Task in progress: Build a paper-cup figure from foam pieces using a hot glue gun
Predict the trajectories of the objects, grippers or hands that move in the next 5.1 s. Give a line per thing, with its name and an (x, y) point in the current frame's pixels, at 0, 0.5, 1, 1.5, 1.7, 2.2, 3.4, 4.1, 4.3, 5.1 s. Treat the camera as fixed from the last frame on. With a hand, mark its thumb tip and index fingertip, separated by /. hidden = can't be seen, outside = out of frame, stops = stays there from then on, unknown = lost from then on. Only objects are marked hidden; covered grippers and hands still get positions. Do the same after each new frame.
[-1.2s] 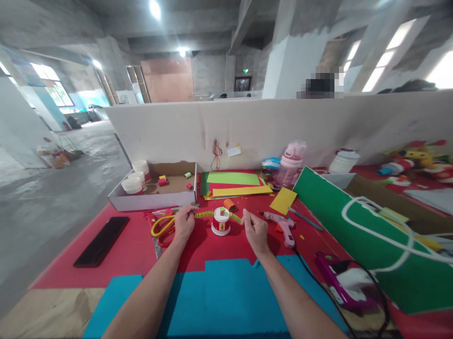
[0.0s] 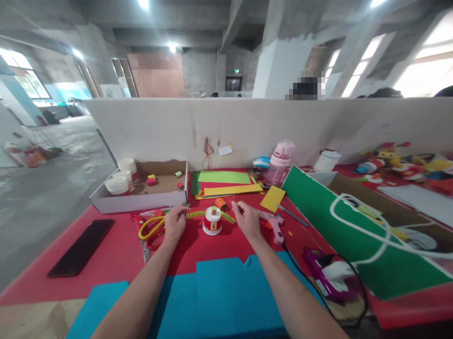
light green foam sheet: (224, 177) (217, 176) (217, 176) (222, 165) (229, 190) (229, 269) (209, 267) stops
left hand: (181, 214)/(189, 210) (184, 214)/(191, 213) (185, 215)/(193, 213) (185, 214)/(193, 212) (183, 212)/(191, 210) (194, 278)/(202, 259) (158, 286)/(166, 279) (160, 292)/(171, 282) stops
right hand: (234, 201)/(235, 211) (238, 187)/(232, 179) (235, 180)/(232, 180) (248, 163)/(243, 159) (266, 182)/(254, 171) (260, 277)/(241, 261) (255, 264)/(250, 263) (258, 192)/(258, 190) (255, 185)/(255, 185) (246, 170)/(251, 168)

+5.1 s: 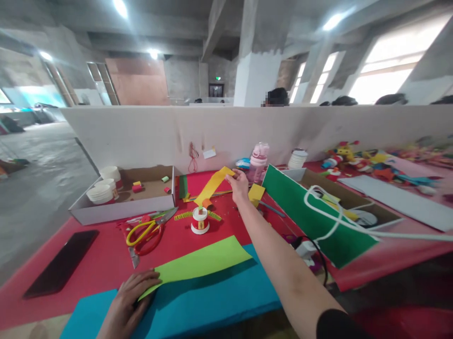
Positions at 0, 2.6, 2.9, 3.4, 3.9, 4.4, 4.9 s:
light green foam sheet: (198, 262) (210, 173) (205, 181) stops
long yellow foam strip: (214, 184) (224, 179) hidden hidden hidden hidden hidden
small yellow foam rectangle: (256, 194) hidden (251, 197) (240, 190) (199, 236) (193, 230) (203, 212)
left hand: (153, 293)/(163, 280) (191, 184)/(203, 180) (174, 206)/(187, 202) (167, 218)/(173, 207) (195, 241)/(200, 234) (189, 228)/(194, 232) (172, 217)/(179, 224)

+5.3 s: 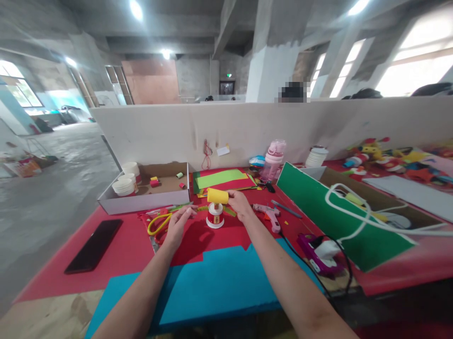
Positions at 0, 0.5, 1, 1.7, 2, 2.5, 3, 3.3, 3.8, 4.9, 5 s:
small yellow foam rectangle: (218, 196) (212, 228) (209, 226) (212, 222) (213, 226) (215, 226) (216, 220) (218, 222) (220, 225) (214, 218) (213, 219)
left hand: (191, 210)/(196, 216) (196, 218)/(205, 220) (205, 232)/(207, 221) (206, 227)/(207, 227) (209, 230)/(212, 229) (206, 227)/(210, 224) (207, 227)/(214, 225) (208, 229)/(216, 228) (209, 230)/(216, 230) (207, 220)/(206, 222) (207, 220)/(205, 223)
right hand: (224, 200)/(220, 196) (219, 225)/(214, 223) (219, 227)/(215, 217) (219, 218)/(219, 217) (224, 224)/(215, 221) (223, 222)/(216, 218) (225, 212)/(225, 218) (226, 213)/(226, 218) (221, 219)/(222, 223) (218, 221)/(214, 220) (218, 222)/(213, 221)

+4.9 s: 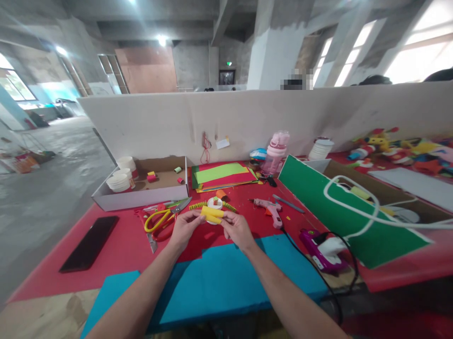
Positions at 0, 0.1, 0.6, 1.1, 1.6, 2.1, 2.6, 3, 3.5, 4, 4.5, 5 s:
left hand: (206, 217)/(204, 219) (206, 217)/(204, 220) (208, 219)/(207, 224) (211, 223)/(210, 225) (209, 220)/(208, 222) (208, 220)/(208, 218) (208, 219)/(208, 220) (208, 219)/(208, 223) (210, 221)/(208, 223) (208, 222)/(208, 208) (208, 222)/(210, 221) (207, 220)/(207, 220)
right hand: (217, 218)/(213, 217) (217, 219)/(212, 218) (214, 219)/(214, 221) (214, 220)/(216, 229) (211, 222)/(216, 229) (213, 220)/(214, 221) (213, 221)/(215, 217) (215, 220)/(215, 218) (222, 210)/(219, 218) (218, 214)/(217, 217) (219, 214)/(218, 216) (219, 213)/(216, 220)

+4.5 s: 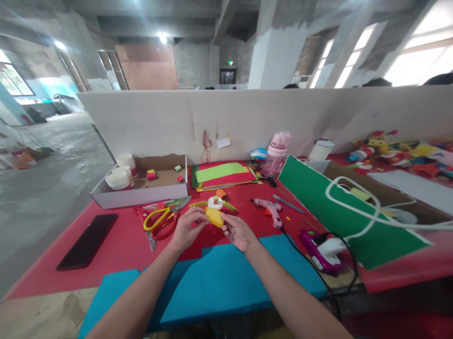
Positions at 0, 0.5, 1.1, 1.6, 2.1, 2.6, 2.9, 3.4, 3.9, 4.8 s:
small yellow foam rectangle: (214, 217) (213, 215) (211, 215) (209, 217) (214, 214) (214, 217) (216, 216) (212, 215) (203, 216) (215, 217)
left hand: (208, 221)/(210, 220) (207, 218)/(207, 219) (206, 216)/(202, 216) (204, 215)/(200, 216) (203, 214)/(204, 211) (208, 217)/(208, 220) (208, 216)/(211, 220) (208, 216)/(207, 218) (197, 220)/(196, 215) (208, 220)/(209, 221)
right hand: (220, 213)/(218, 215) (220, 212)/(216, 219) (217, 216)/(212, 217) (215, 219)/(210, 221) (218, 214)/(214, 215) (216, 215)/(211, 217) (217, 215)/(213, 214) (217, 215)/(216, 216) (235, 205)/(224, 206) (244, 203)/(232, 207)

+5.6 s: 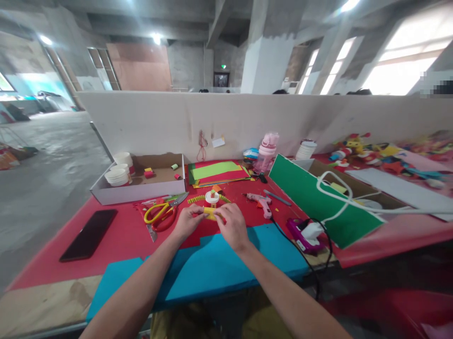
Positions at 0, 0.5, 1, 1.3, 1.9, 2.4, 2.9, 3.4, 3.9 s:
pink hot glue gun: (261, 202) (261, 202) (261, 196) (262, 192) (238, 203) (233, 206) stops
right hand: (216, 214)/(213, 214) (234, 211)/(231, 206) (267, 205)/(269, 195) (263, 203)/(270, 193) (240, 210)/(237, 210) (236, 216)/(231, 207) stops

